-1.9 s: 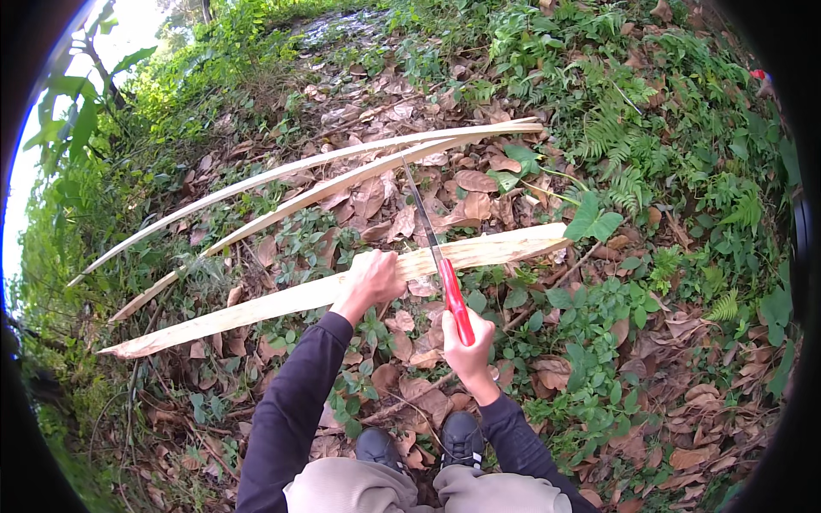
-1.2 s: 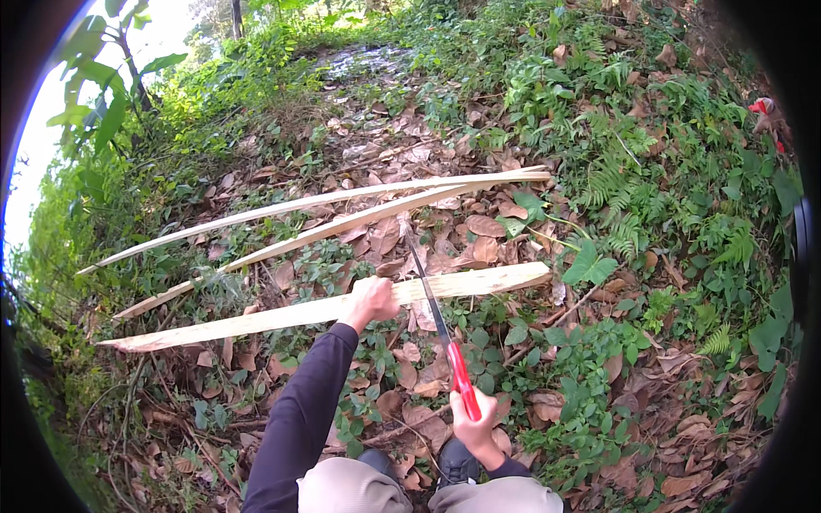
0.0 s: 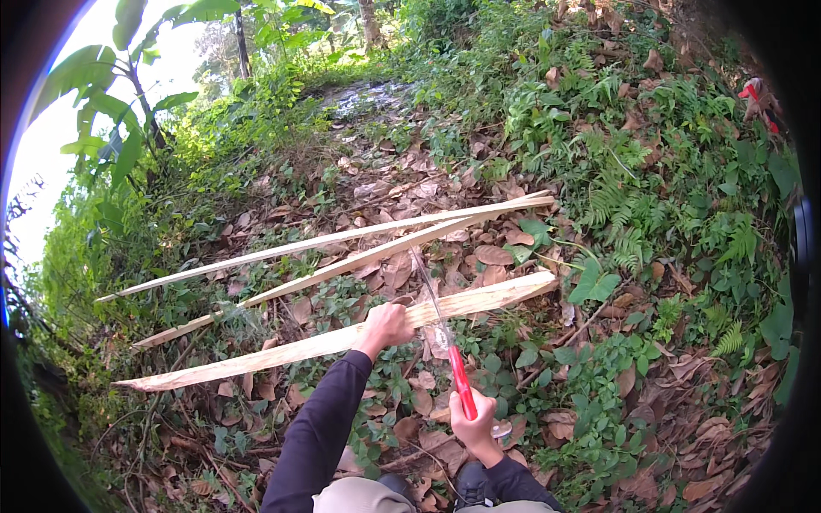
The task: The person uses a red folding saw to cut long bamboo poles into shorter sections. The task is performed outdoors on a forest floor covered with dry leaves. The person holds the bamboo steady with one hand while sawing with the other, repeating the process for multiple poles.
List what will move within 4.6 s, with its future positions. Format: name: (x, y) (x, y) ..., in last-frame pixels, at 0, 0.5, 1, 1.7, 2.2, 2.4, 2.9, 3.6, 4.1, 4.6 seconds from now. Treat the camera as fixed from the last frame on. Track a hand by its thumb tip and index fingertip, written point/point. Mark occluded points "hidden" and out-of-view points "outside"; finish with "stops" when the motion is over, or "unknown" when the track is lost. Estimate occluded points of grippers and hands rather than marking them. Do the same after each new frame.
red-handled saw: (453, 348) (455, 345) (462, 371) (453, 331) (449, 340) (460, 395) (505, 376) (506, 371) (523, 384) (542, 387)
wide tapered bamboo plank: (314, 346) (312, 351) (313, 341) (308, 351) (302, 343) (288, 324) (281, 338) (291, 359) (268, 369) (268, 369)
left hand: (406, 326)/(396, 323) (406, 332)/(396, 329) (403, 324)/(395, 320) (406, 334)/(397, 328) (398, 323)/(391, 318) (398, 292)/(389, 288) (386, 320)/(378, 311) (404, 353)/(398, 327) (445, 338)/(436, 319) (437, 345)/(433, 318)
right hand: (455, 392)/(457, 402) (463, 389)/(466, 399) (465, 418)/(466, 422) (458, 376)/(460, 385) (453, 390)/(455, 399) (468, 438)/(468, 441) (499, 422)/(498, 428) (501, 412)/(503, 422) (525, 424)/(525, 431) (539, 429)/(536, 435)

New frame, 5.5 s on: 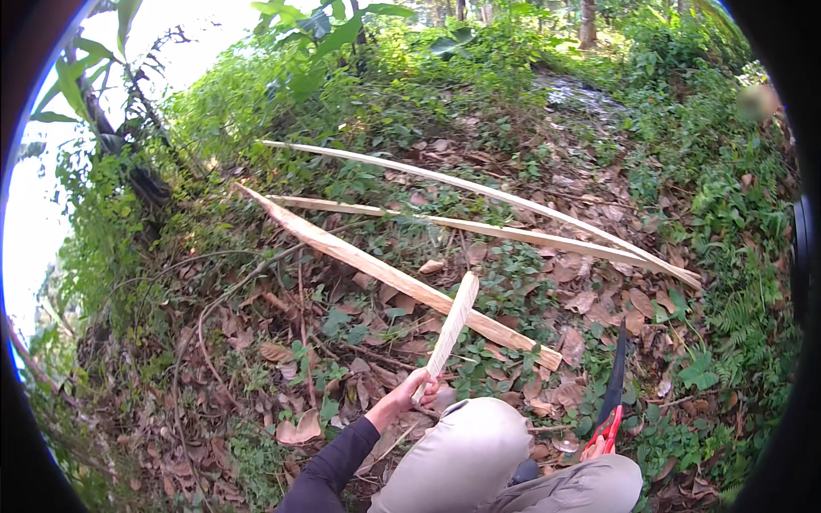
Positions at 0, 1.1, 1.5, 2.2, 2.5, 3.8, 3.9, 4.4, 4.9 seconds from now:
red-handled saw: (611, 408) (601, 390) (602, 394) (613, 398) (631, 408) (668, 409) (667, 410) (645, 422) (654, 406)
wide tapered bamboo plank: (391, 276) (391, 276) (391, 276) (399, 287) (418, 290) (455, 312) (457, 312) (500, 307) (478, 286)
short bamboo piece: (449, 333) (381, 302) (333, 342) (349, 344) stops
left hand: (431, 380)/(439, 378) (378, 351)/(358, 341) (351, 377)/(330, 380) (377, 273)/(381, 266) (392, 287)/(399, 269) (505, 332)/(518, 313) (509, 339)/(521, 314) (512, 319)/(510, 306) (482, 296)/(490, 280)
right hand: (606, 433)/(604, 438) (593, 425)/(591, 432) (594, 424)/(592, 431) (599, 439)/(600, 440) (615, 449)/(612, 457) (643, 451)/(637, 462) (642, 452)/(636, 463) (627, 462)/(620, 474) (627, 446)/(622, 456)

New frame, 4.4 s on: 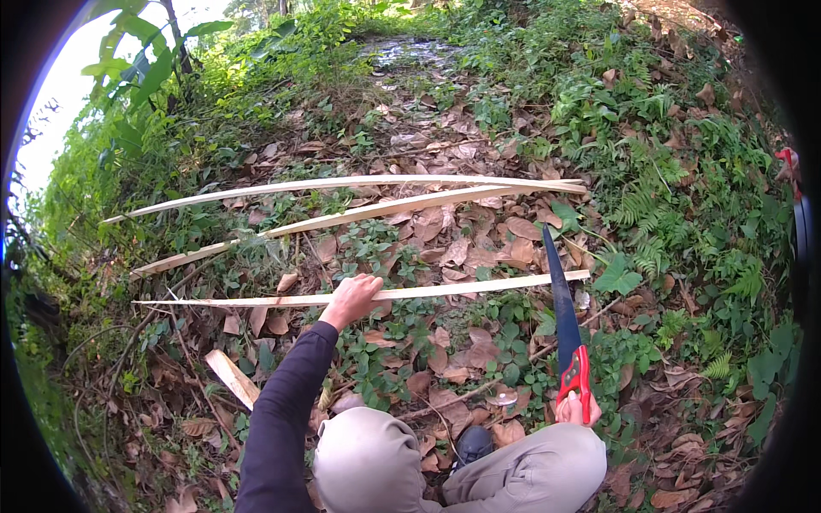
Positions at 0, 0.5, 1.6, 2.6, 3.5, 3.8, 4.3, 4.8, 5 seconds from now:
red-handled saw: (572, 349) (575, 330) (529, 336) (558, 343) (566, 337) (550, 336) (565, 347) (552, 338) (548, 333)
wide tapered bamboo plank: (359, 296) (326, 286) (248, 292) (248, 292) (205, 247) (235, 216) (261, 202) (241, 274) (225, 281)
long thin bamboo strip: (353, 181) (353, 181) (353, 181) (369, 184) (330, 206) stops
left hand: (382, 301)/(374, 289) (341, 291)/(342, 272) (255, 239)/(250, 216) (323, 189)/(312, 177) (211, 261)/(204, 238) (235, 241)/(255, 226) (251, 224)/(268, 207) (291, 271)/(289, 246) (289, 275)/(292, 251)
right hand: (572, 394)/(571, 407) (564, 378)/(564, 389) (545, 387)/(542, 389) (557, 384)/(558, 397) (553, 373)/(555, 387) (552, 380)/(555, 394) (557, 392)/(556, 401) (546, 375)/(557, 370) (541, 362)/(551, 359)

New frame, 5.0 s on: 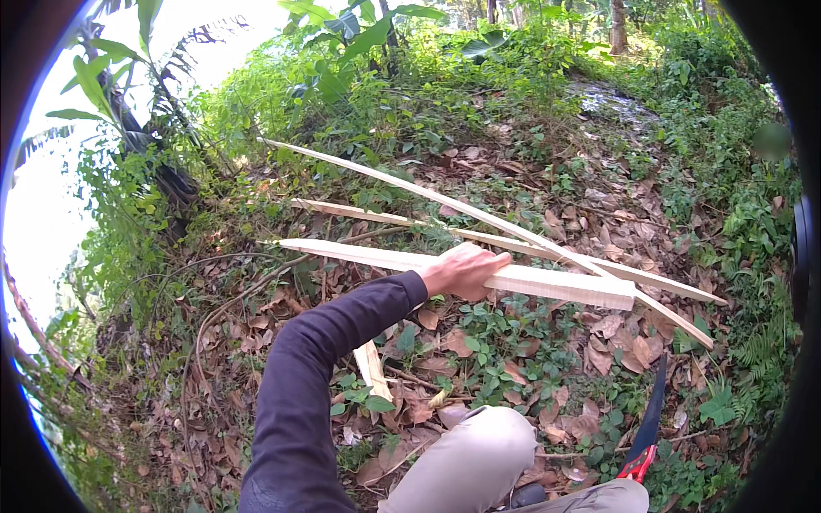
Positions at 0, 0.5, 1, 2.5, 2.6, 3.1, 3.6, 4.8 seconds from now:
red-handled saw: (645, 437) (635, 438) (634, 444) outside (623, 499) (629, 475) (606, 510) (621, 491)
wide tapered bamboo plank: (455, 269) (418, 260) (527, 291) stops
long thin bamboo strip: (494, 221) (494, 221) (592, 252) (681, 280) (675, 240) (699, 174) (510, 289) (545, 354)
left hand: (486, 285)/(499, 265) (418, 281)/(426, 264) (553, 259)/(555, 226) (652, 297)/(619, 261) (692, 291)/(655, 249) (725, 307)/(707, 251) (466, 291)/(443, 274) (503, 353)/(517, 335)
right hand: (626, 459)/(633, 461) (624, 466)/(626, 470) (609, 484)/(606, 491) outside outside outside outside outside

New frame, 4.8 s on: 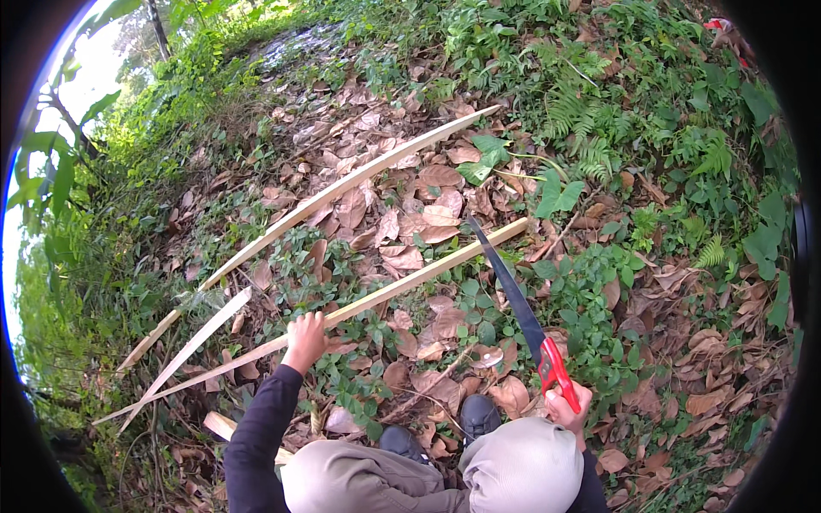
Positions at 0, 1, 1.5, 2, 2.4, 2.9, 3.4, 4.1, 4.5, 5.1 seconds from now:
red-handled saw: (540, 340) (449, 332) (455, 337) (458, 336) (443, 320) (432, 310) (423, 301) (449, 336) (456, 343) (429, 309)
long thin bamboo strip: (327, 321) (316, 321) (320, 320) (313, 329) (311, 332) stops
left hand: (322, 337)/(317, 313) (363, 300)/(342, 306) (381, 299)/(371, 292) (384, 308)/(360, 306) (378, 309)/(360, 309) (381, 312)/(360, 311) (379, 312)/(358, 312) (377, 312)/(362, 311) (382, 314)/(363, 312) (373, 318)/(360, 315)
right hand: (551, 394)/(558, 402) (459, 365)/(461, 368) (464, 377)/(474, 386) (467, 377)/(475, 386) (455, 362)/(462, 371) (445, 349)/(453, 359) (438, 344)/(446, 352) (462, 378)/(464, 383) (467, 381)/(466, 380) (444, 354)/(452, 363)

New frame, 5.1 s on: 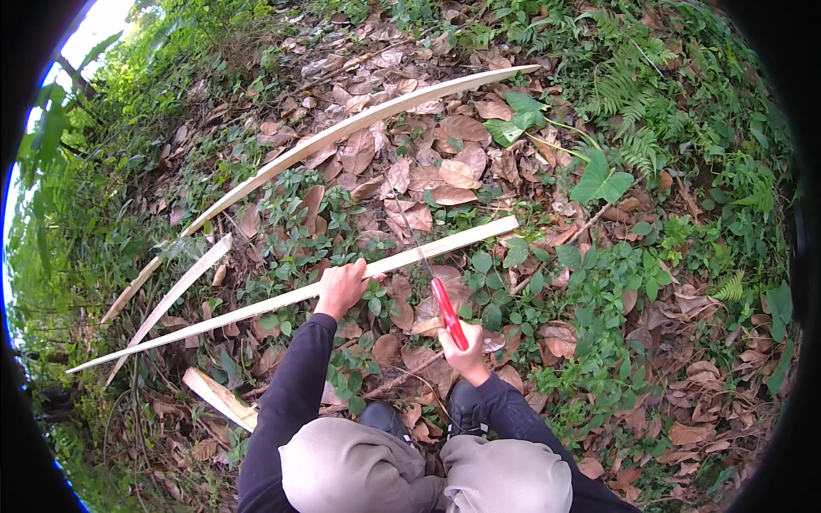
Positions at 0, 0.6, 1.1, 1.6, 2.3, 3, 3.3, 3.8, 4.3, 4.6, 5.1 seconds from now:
red-handled saw: (436, 281) (467, 347) (448, 300) (428, 257) (447, 313) (430, 258) (448, 313) (440, 282) (433, 266) (452, 324) (440, 283)
long thin bamboo strip: (307, 292) (306, 292) (307, 292) (301, 292) (289, 294) (303, 288) (299, 289) (296, 290) (303, 288) (300, 289) (295, 291)
right hand: (445, 334)/(453, 345) (473, 394)/(477, 401) (455, 346)/(460, 355) (441, 308)/(447, 318) (453, 359)/(460, 369) (438, 310)/(444, 321) (452, 362)/(459, 373) (448, 329)/(454, 340) (442, 314)/(448, 325) (456, 372)/(462, 381) (449, 332)/(453, 340)

